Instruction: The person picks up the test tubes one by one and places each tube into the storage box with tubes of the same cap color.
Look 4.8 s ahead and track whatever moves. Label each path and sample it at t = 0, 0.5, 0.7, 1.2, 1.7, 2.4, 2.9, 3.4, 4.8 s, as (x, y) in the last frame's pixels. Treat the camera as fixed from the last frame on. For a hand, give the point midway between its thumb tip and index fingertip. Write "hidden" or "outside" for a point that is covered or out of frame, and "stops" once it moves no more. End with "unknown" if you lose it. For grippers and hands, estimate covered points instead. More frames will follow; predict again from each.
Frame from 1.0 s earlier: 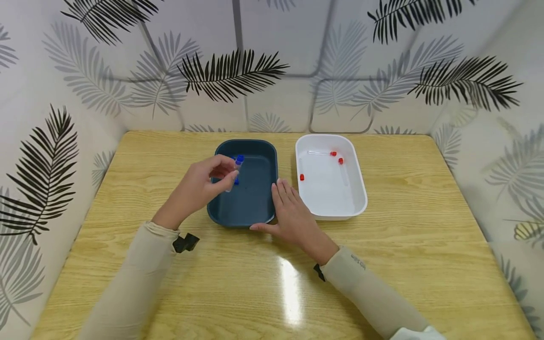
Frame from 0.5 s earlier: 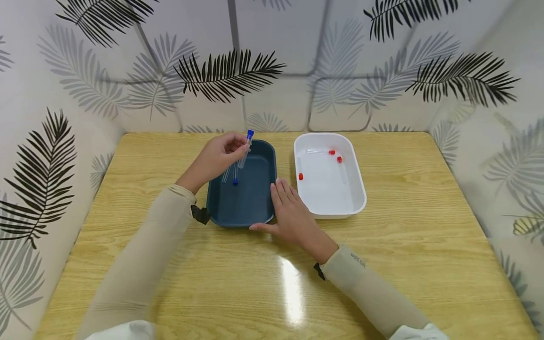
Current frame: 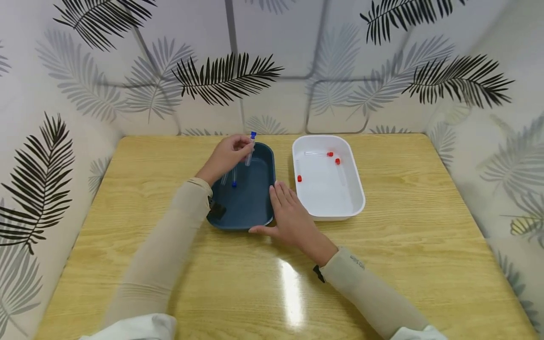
clear test tube with blue cap: (251, 148) (248, 160) (247, 163) (248, 165) (249, 166) (249, 168) (249, 170) (251, 171) (259, 177)
left hand: (257, 148) (254, 158) (253, 160) (256, 163) (256, 165) (255, 167) (256, 170) (256, 170) (245, 152)

